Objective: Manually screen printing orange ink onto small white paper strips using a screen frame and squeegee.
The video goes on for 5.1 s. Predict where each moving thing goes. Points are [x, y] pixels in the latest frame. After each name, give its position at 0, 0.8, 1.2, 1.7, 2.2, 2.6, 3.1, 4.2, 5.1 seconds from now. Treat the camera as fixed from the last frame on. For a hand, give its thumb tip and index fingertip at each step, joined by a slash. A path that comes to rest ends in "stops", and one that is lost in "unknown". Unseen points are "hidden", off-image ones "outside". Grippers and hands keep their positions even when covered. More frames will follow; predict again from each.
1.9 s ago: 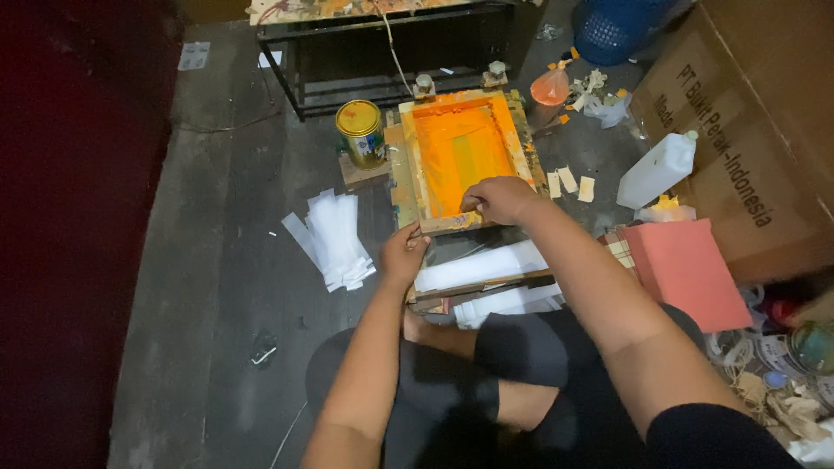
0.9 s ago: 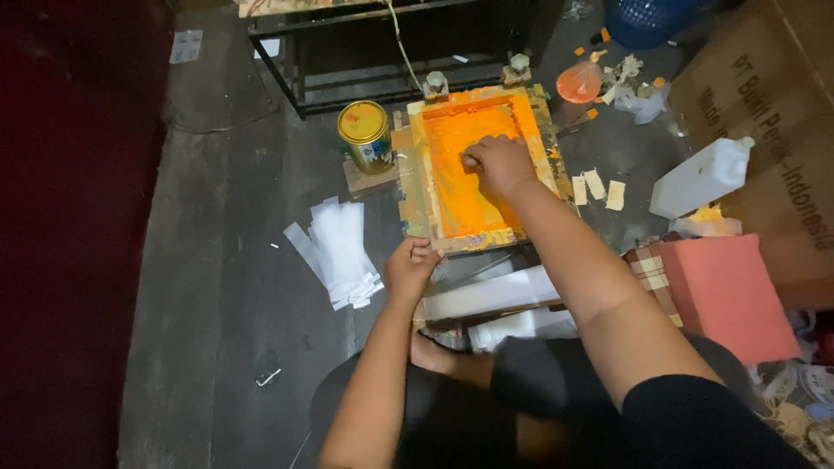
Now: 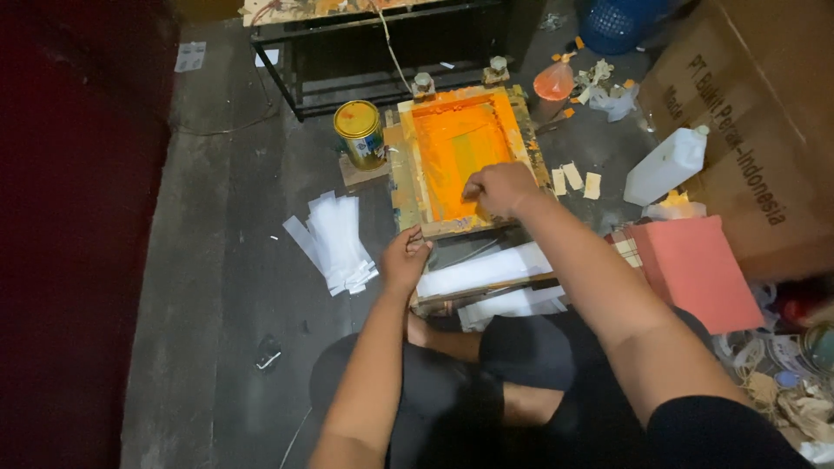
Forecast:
wooden screen frame with orange ink: [470, 159] [467, 159] [469, 159] [469, 158] [467, 159] [469, 159] [472, 158] [468, 154] [463, 106]
small wooden squeegee: [486, 190] [467, 145] [479, 177] [484, 203] [470, 134] [473, 156] [487, 205] [534, 180] [533, 92]
left hand: [430, 245]/[419, 229] [430, 242]/[425, 233] [432, 239]/[422, 230] [429, 242]/[421, 227] [433, 243]/[421, 229] [433, 241]/[423, 229] [431, 239]/[417, 224] [425, 228]/[414, 215] [467, 246]/[462, 220]
right hand: [481, 195]/[474, 197] [461, 150]/[453, 148] [471, 184]/[463, 184] [477, 206]/[469, 208] [467, 144]/[455, 136] [466, 165]/[459, 161] [484, 215]/[474, 208] [524, 218]/[521, 185] [535, 127]/[525, 89]

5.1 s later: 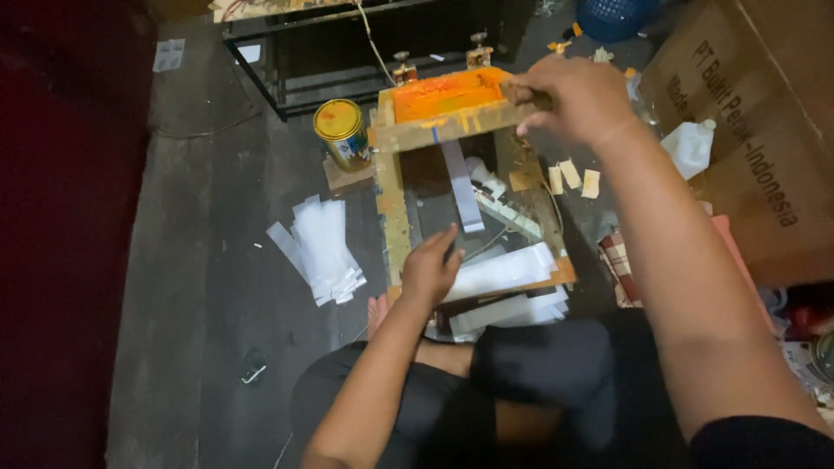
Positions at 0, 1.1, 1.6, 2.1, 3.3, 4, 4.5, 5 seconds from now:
wooden screen frame with orange ink: [450, 107] [448, 89] [445, 94] stops
small wooden squeegee: [526, 91] [521, 56] [517, 69] [517, 72] [520, 76] stops
white paper strip: [463, 185] [463, 187] [463, 216] [480, 250] [470, 237] [455, 224] stops
left hand: [459, 256]/[454, 227] [464, 240]/[466, 235] [450, 263]/[454, 246] [440, 287]/[445, 265] [433, 269]/[441, 255] [414, 266]/[422, 247] [412, 268]/[417, 249] [410, 268]/[414, 248]
right hand: [529, 129]/[518, 88] [530, 97]/[516, 46] [523, 110]/[512, 59] [518, 116]/[510, 61] [517, 114]/[512, 71] [520, 121]/[510, 80] [522, 119]/[525, 98] [523, 120]/[524, 97]

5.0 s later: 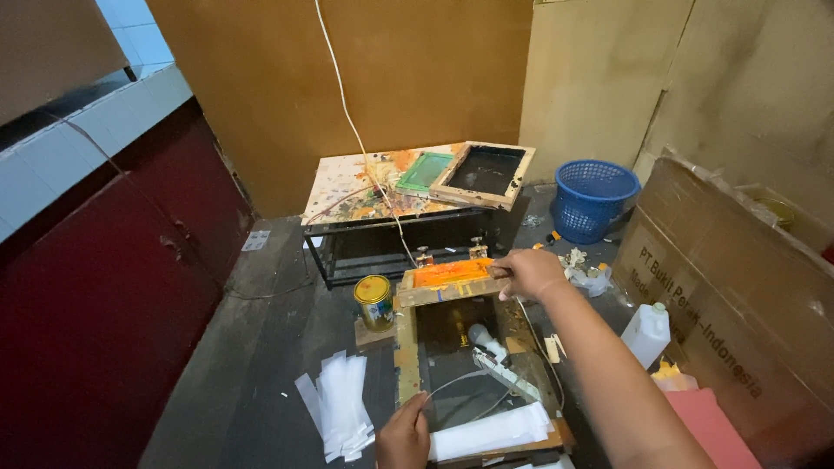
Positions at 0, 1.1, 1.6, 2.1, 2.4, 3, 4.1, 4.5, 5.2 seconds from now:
wooden screen frame with orange ink: [452, 278] [455, 283] [454, 287] [455, 293] [455, 292] [457, 299] [464, 327] stops
small wooden squeegee: [502, 271] [505, 275] [504, 280] [508, 288] [509, 291] [511, 304] [520, 356] [521, 361] [527, 366]
right hand: [509, 297]/[508, 281] [510, 303]/[512, 285] [508, 308]/[499, 279] [505, 316]/[501, 282] [506, 322]/[500, 285] [507, 334]/[502, 297] [513, 384]/[505, 359] [519, 387]/[508, 366] [495, 412]/[491, 391]

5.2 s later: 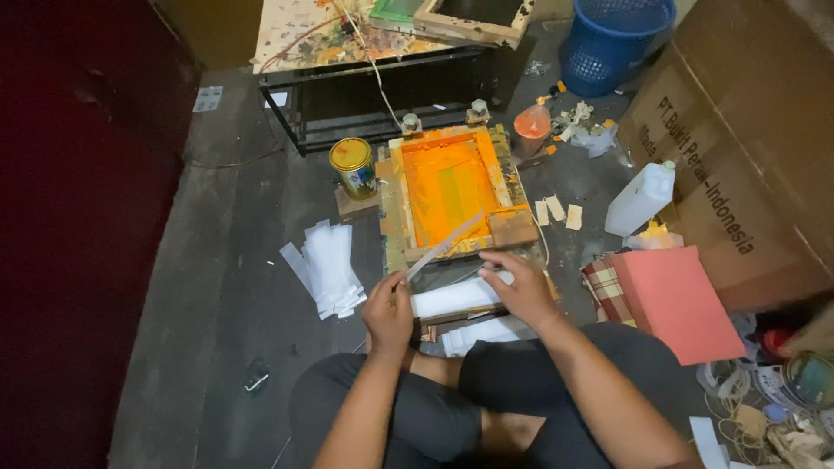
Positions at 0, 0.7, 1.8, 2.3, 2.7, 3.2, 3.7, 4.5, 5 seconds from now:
white paper strip: [444, 245] [457, 267] [471, 272] [482, 272] [478, 283] [480, 284] [480, 279] [472, 269] [467, 267]
left hand: [400, 283]/[404, 273] [420, 295]/[431, 293] [471, 342]/[475, 342] [465, 338]/[469, 337] [455, 341]/[460, 340] [446, 332]/[452, 331] [444, 305]/[442, 297] [425, 307]/[427, 288] [421, 295]/[417, 289]
right hand: [482, 274]/[479, 256] [448, 281]/[444, 278] [477, 260]/[477, 256] [497, 241]/[499, 240] [509, 244]/[510, 239] [517, 255]/[515, 247] [524, 272]/[523, 264] [525, 263]/[522, 254] [521, 255]/[515, 241]

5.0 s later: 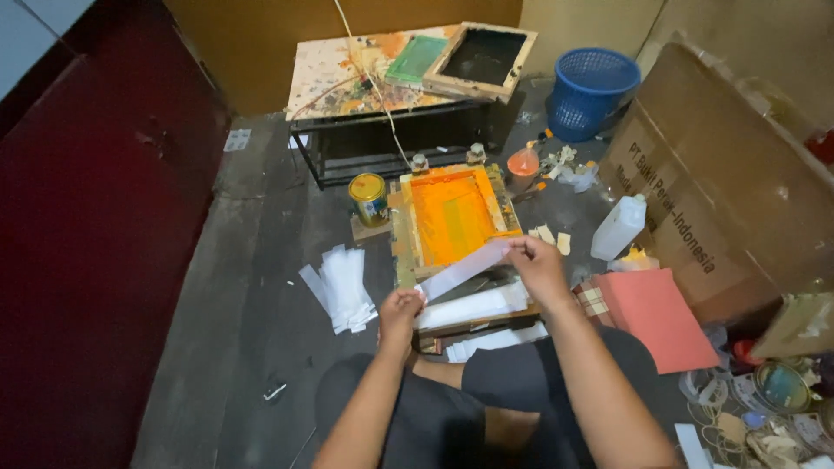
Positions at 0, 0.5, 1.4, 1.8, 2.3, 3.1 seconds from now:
white paper strip: [463, 270] [449, 255] [447, 258] [437, 259] [384, 263] [347, 280]
left hand: [421, 296]/[417, 292] [413, 293]/[408, 288] [412, 296]/[408, 290] [407, 297]/[397, 287] [364, 311]/[357, 303] [366, 313]/[356, 311]
right hand: [508, 256]/[503, 245] [492, 230]/[491, 223] [484, 229]/[481, 215] [477, 231]/[469, 217] [417, 227]/[406, 220] [348, 258]/[341, 256]

